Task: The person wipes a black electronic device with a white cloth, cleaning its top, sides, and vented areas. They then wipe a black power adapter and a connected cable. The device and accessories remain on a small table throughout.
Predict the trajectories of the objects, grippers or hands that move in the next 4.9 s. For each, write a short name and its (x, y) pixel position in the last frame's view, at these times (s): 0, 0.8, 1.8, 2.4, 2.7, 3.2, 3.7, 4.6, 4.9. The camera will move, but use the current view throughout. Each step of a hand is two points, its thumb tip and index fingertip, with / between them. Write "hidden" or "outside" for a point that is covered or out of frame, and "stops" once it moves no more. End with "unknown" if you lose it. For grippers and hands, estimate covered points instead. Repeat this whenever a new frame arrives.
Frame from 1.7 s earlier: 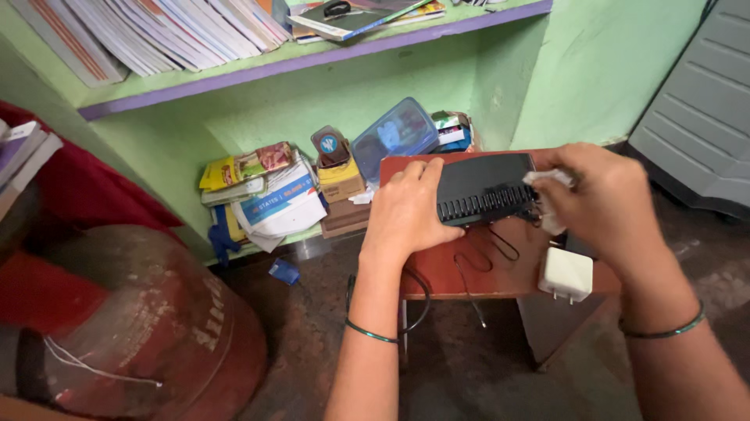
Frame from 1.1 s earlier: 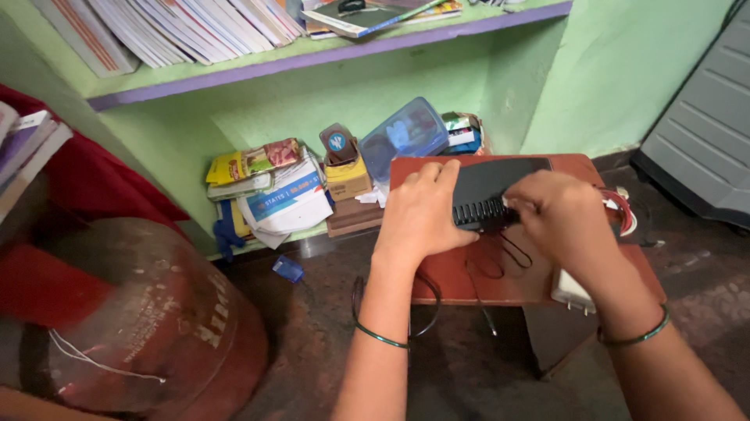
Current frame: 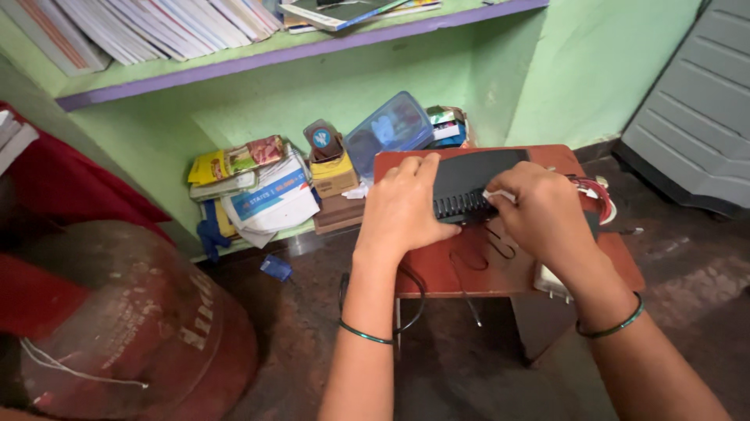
white cloth: (497, 196) (486, 197) (490, 200) hidden hidden hidden (462, 198) (442, 210) (465, 205)
left hand: (453, 230)/(432, 154) (448, 227)/(432, 152) (450, 229)/(433, 153) (447, 228)/(430, 155) (438, 226)/(431, 157) (449, 230)/(431, 154) (432, 236)/(430, 157) (436, 235)/(424, 161) (441, 231)/(425, 162)
right hand: (490, 197)/(493, 190) (489, 204)/(488, 200) (491, 196)/(489, 182) (468, 206)/(458, 200) (469, 231)/(463, 230) (471, 211)/(456, 198) (461, 201)/(458, 183) (450, 216)/(443, 209) (450, 234)/(445, 233)

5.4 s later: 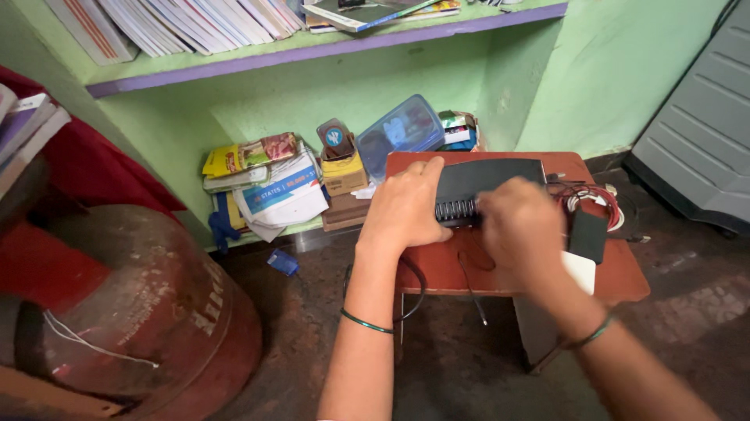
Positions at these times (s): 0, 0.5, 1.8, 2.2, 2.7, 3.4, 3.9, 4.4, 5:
black vented electronic device: (483, 185) (488, 188) (485, 190) (485, 189) (464, 187) (474, 199) (469, 191) (486, 169) (485, 173)
white cloth: (512, 198) (546, 192) (545, 213) (554, 189) (492, 171) (513, 161) (507, 149) (456, 169) (445, 178)
left hand: (444, 233)/(437, 157) (446, 227)/(437, 161) (447, 228)/(438, 159) (446, 229)/(436, 158) (446, 230)/(437, 159) (449, 231)/(432, 146) (448, 221)/(405, 138) (439, 215)/(414, 145) (439, 214)/(413, 141)
right hand: (488, 201)/(482, 195) (550, 178)/(545, 177) (551, 207)/(541, 206) (559, 170)/(561, 158) (496, 214)/(480, 179) (533, 177)/(524, 157) (509, 176)/(505, 158) (454, 216)/(446, 181) (463, 225)/(447, 188)

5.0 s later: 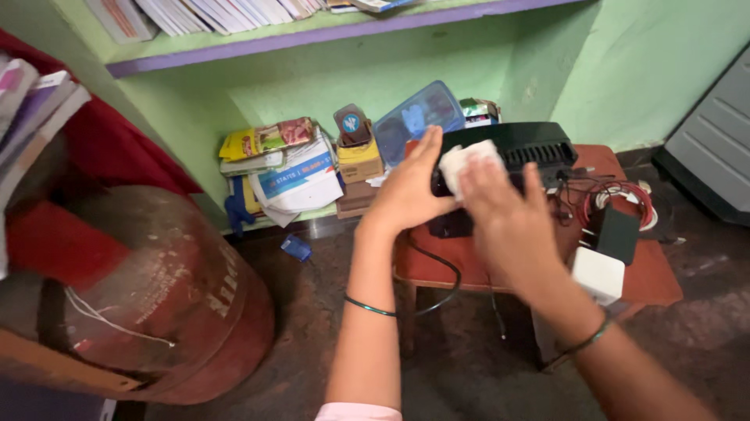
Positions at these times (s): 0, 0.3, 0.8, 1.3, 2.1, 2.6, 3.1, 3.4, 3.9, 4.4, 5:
black vented electronic device: (511, 159) (469, 176) (514, 165) (481, 152) (489, 166) (500, 166) (510, 165) (510, 167) (503, 164) (496, 174) (502, 175)
white cloth: (469, 164) (494, 159) (488, 170) (494, 172) (500, 181) (491, 197) (471, 212) (479, 193) (482, 211) (550, 188) (571, 192)
left hand: (460, 201)/(436, 124) (455, 200)/(440, 123) (456, 201)/(437, 119) (450, 208)/(435, 121) (472, 182)/(451, 125) (470, 182)/(448, 128) (472, 181)/(453, 127) (472, 181)/(452, 127) (469, 179)/(448, 125) stops
right hand: (485, 213)/(470, 174) (487, 182)/(509, 137) (466, 198)/(456, 162) (471, 191)/(482, 148) (509, 171)/(505, 159) (482, 207)/(474, 197) (485, 199)/(478, 186) (477, 210)/(466, 195) (496, 187)/(502, 180) (571, 171)/(577, 165) (594, 169)/(604, 170)

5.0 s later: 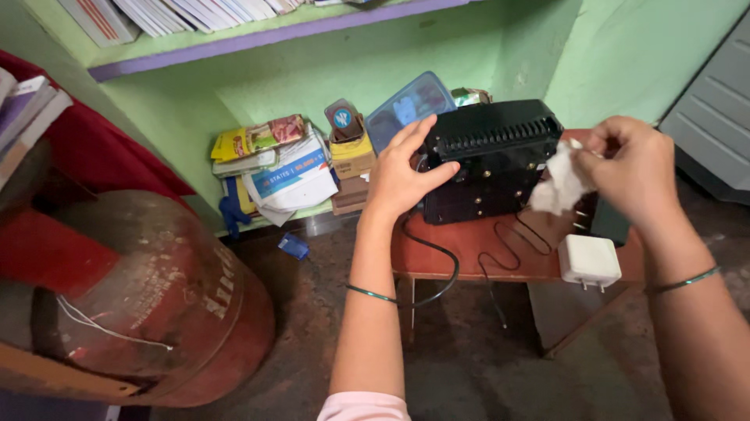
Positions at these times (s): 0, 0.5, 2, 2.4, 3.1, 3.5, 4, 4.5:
black vented electronic device: (490, 164) (487, 162) (491, 162) (474, 160) (486, 150) stops
white cloth: (560, 179) (526, 179) (556, 216) (504, 154) (452, 201) (465, 178) (459, 182) (485, 185)
right hand: (581, 155)/(592, 155) (548, 158)/(553, 157) (571, 188)/(569, 181) (519, 152)/(522, 137) (468, 188)/(468, 184) (454, 189)/(452, 179) (462, 181)/(467, 176) (507, 170)/(516, 167)

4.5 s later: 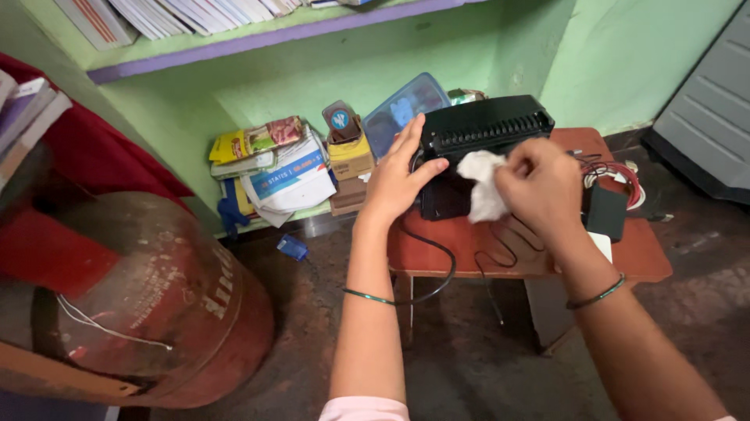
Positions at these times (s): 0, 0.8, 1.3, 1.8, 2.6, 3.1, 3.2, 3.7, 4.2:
black vented electronic device: (483, 149) (486, 154) (489, 151) (493, 154) (487, 151) (490, 145) (490, 144) (485, 141) (488, 132)
white cloth: (483, 184) (439, 201) (467, 186) (421, 226) (455, 204) (468, 177) (469, 180) (444, 190) (447, 186)
left hand: (443, 164)/(418, 117) (435, 154)/(425, 119) (437, 155)/(426, 117) (436, 155)/(424, 119) (442, 187)/(429, 113) (440, 186)/(425, 114) (443, 187)/(427, 114) (433, 184)/(428, 114) (433, 186)/(427, 119)
right hand: (504, 168)/(513, 166) (451, 194)/(449, 177) (469, 183)/(460, 172) (435, 206)/(433, 204) (465, 184)/(481, 135) (487, 162)/(484, 139) (488, 162)/(486, 146) (460, 177)/(466, 151) (448, 172)/(467, 155)

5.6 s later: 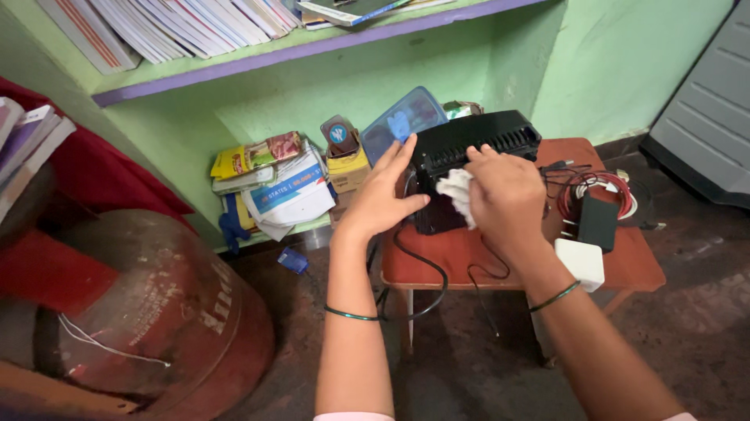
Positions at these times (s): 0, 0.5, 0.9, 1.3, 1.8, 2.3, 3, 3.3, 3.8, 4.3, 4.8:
black vented electronic device: (471, 161) (463, 161) (451, 160) (473, 153) (473, 153) (473, 153) (469, 167) (466, 167) (476, 159) (465, 161) (479, 161)
white cloth: (458, 193) (455, 221) (476, 192) (479, 174) (457, 182) (538, 171) (441, 194) (435, 196) (429, 219) (454, 200) (454, 185)
left hand: (428, 203)/(414, 132) (436, 188)/(417, 133) (435, 189)/(409, 127) (462, 176)/(435, 106) (424, 148)/(423, 137) (467, 190)/(466, 164) (425, 197)/(423, 136) (424, 196)/(420, 134) (424, 189)/(423, 133) (439, 192)/(420, 131) (438, 196)/(410, 131)
right hand: (477, 173)/(470, 162) (466, 197)/(459, 191) (483, 164)/(482, 146) (492, 159)/(496, 147) (483, 183)/(484, 180) (531, 141)/(522, 134) (447, 218)/(440, 191) (440, 220)/(434, 196) (436, 225)/(425, 185) (469, 216)/(454, 194) (467, 215)/(454, 178)

